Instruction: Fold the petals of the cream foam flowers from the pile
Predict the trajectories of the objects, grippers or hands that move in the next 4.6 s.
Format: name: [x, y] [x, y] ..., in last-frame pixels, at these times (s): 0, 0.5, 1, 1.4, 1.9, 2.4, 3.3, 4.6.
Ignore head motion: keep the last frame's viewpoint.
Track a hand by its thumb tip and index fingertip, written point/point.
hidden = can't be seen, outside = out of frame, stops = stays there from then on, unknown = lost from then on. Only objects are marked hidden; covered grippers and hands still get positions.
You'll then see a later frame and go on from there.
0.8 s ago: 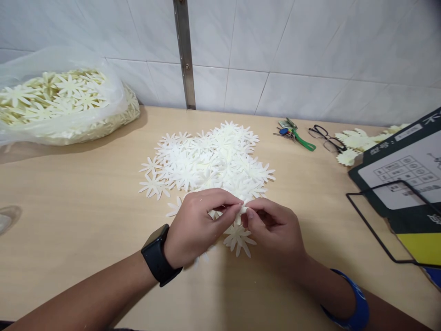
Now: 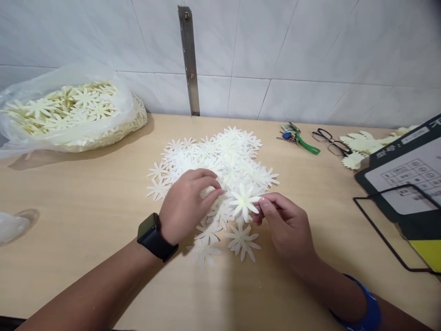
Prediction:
stack of cream foam flowers: [244, 202] [244, 219] [245, 220] [245, 218] [240, 209] [245, 203] [252, 198] [248, 199]
cream foam flower: hidden hidden hidden hidden hidden [225, 183] [212, 186] [215, 193]
left hand: [222, 187]/[221, 189] [247, 212]/[251, 215] [248, 215]/[252, 219] [249, 215]/[253, 218] [235, 193]/[234, 199] [220, 179]/[216, 181] [219, 178]/[218, 179] [227, 186]/[215, 192]
right hand: [262, 200]/[257, 213] [254, 210]/[251, 227] [254, 209]/[250, 228] [251, 211]/[248, 226] [256, 208]/[254, 222] [262, 204]/[257, 214] [269, 197]/[265, 209] [265, 197]/[261, 211]

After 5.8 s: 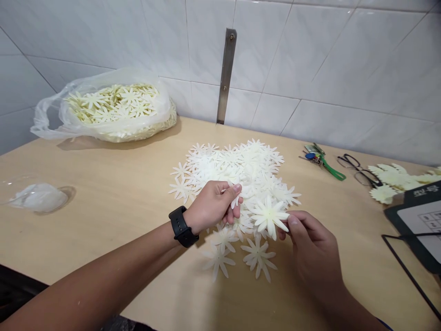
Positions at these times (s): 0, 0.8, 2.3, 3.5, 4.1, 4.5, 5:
stack of cream foam flowers: [269, 216] [269, 217] [268, 216] [263, 249] [262, 251] [258, 243] [253, 245]
cream foam flower: [241, 194] [238, 197] [239, 197] [248, 213] [246, 212] [243, 206] [242, 204]
left hand: [245, 187]/[242, 205] [243, 186]/[239, 205] [255, 200]/[249, 198] [269, 212]/[264, 206] [267, 210]/[261, 203] [266, 205]/[256, 200] [265, 203]/[251, 201]
right hand: [288, 216]/[282, 229] [287, 216]/[282, 231] [289, 217]/[283, 232] [285, 244]/[275, 251] [287, 248]/[273, 252] [280, 243]/[269, 246] [277, 247]/[266, 249]

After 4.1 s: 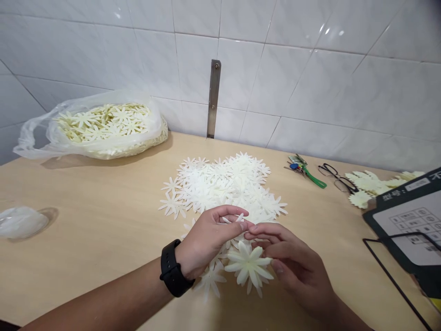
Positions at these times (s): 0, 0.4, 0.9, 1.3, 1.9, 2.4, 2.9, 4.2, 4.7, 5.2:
stack of cream foam flowers: [249, 264] [246, 257] [241, 258] [237, 261] [236, 262] [236, 260] [237, 261] [239, 256] [244, 260] [248, 259]
cream foam flower: [234, 225] [231, 220] [230, 218] [229, 218] [228, 219] [229, 219] [231, 221] [235, 222] [237, 224] [239, 227]
left hand: [253, 222]/[248, 215] [251, 218]/[243, 212] [250, 216]/[239, 214] [248, 213]/[237, 219] [249, 216]/[238, 222] [247, 219]/[239, 221] [252, 221]/[242, 226] [253, 228]/[243, 222] [254, 228]/[242, 225] [248, 231]/[252, 225]
right hand: [271, 259]/[258, 264] [267, 254]/[256, 259] [264, 258]/[253, 262] [263, 262]/[251, 267] [263, 261]/[249, 267] [260, 260]/[248, 264] [258, 260]/[245, 264] [259, 256]/[248, 260] [262, 254]/[253, 259] [267, 254]/[256, 257]

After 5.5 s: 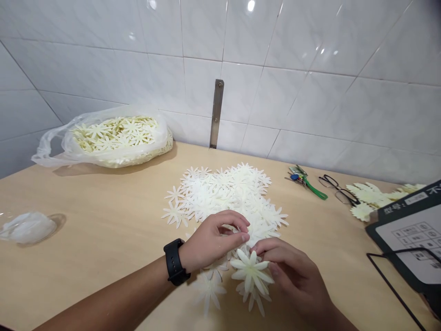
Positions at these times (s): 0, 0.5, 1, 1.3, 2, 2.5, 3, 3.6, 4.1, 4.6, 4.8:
stack of cream foam flowers: [251, 270] [253, 266] [250, 275] [250, 280] [245, 287] [236, 299] [254, 245] [260, 242] stops
cream foam flower: [240, 236] [241, 235] [240, 244] [241, 246] [233, 248] [229, 254] hidden hidden hidden hidden hidden
cream foam flower: hidden hidden hidden hidden hidden hidden hidden hidden [217, 202] [204, 220] [201, 220]
left hand: [248, 236]/[248, 239] [247, 229]/[242, 235] [244, 228]/[241, 235] [244, 229]/[241, 236] [238, 222]/[238, 229] [232, 217]/[235, 221] [213, 200]/[214, 201] [223, 213]/[222, 213] [215, 191]/[219, 194] [212, 188]/[210, 189] [210, 184]/[209, 187]
right hand: [269, 261]/[260, 268] [269, 254]/[264, 265] [270, 268]/[258, 273] [273, 270]/[259, 276] [266, 277]/[254, 283] [255, 287]/[246, 295] [266, 238]/[261, 248] [274, 233]/[265, 238] [273, 234]/[265, 242] stops

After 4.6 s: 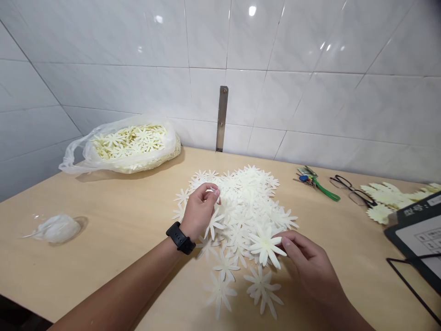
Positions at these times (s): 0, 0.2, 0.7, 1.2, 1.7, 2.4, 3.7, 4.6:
stack of cream foam flowers: [267, 246] [266, 247] [266, 241] [265, 242] [272, 251] [270, 252] [253, 226] [264, 254]
cream foam flower: [213, 222] [210, 223] [206, 245] stops
left hand: [220, 191]/[218, 192] [218, 187]/[217, 190] [212, 190]/[215, 192] [237, 212]/[244, 202] [268, 252]/[275, 246] [274, 253]/[277, 254] [251, 217]/[247, 221] [269, 254]/[272, 254]
right hand: [280, 238]/[274, 247] [280, 238]/[273, 246] [282, 236]/[275, 246] [280, 234]/[278, 249] [279, 240]/[279, 259] [278, 243]/[277, 260] [289, 233]/[288, 247] [273, 250]/[275, 258]

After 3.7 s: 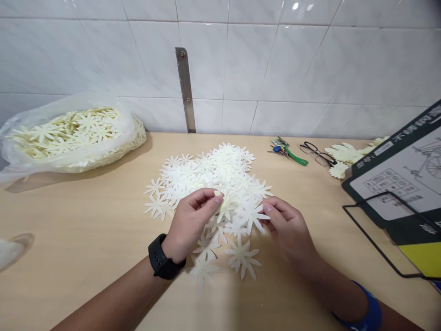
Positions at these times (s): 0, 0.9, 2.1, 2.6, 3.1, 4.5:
stack of cream foam flowers: [227, 205] [238, 229] stops
left hand: [223, 196]/[221, 201] [243, 229]/[246, 227] [244, 230]/[247, 230] [243, 230]/[247, 227] [241, 227]/[246, 228] [239, 226]/[244, 227]
right hand: [262, 204]/[261, 217] [247, 224]/[249, 230] [248, 225]/[250, 232] [247, 224]/[249, 232] [247, 225]/[247, 228] [246, 223]/[248, 228]

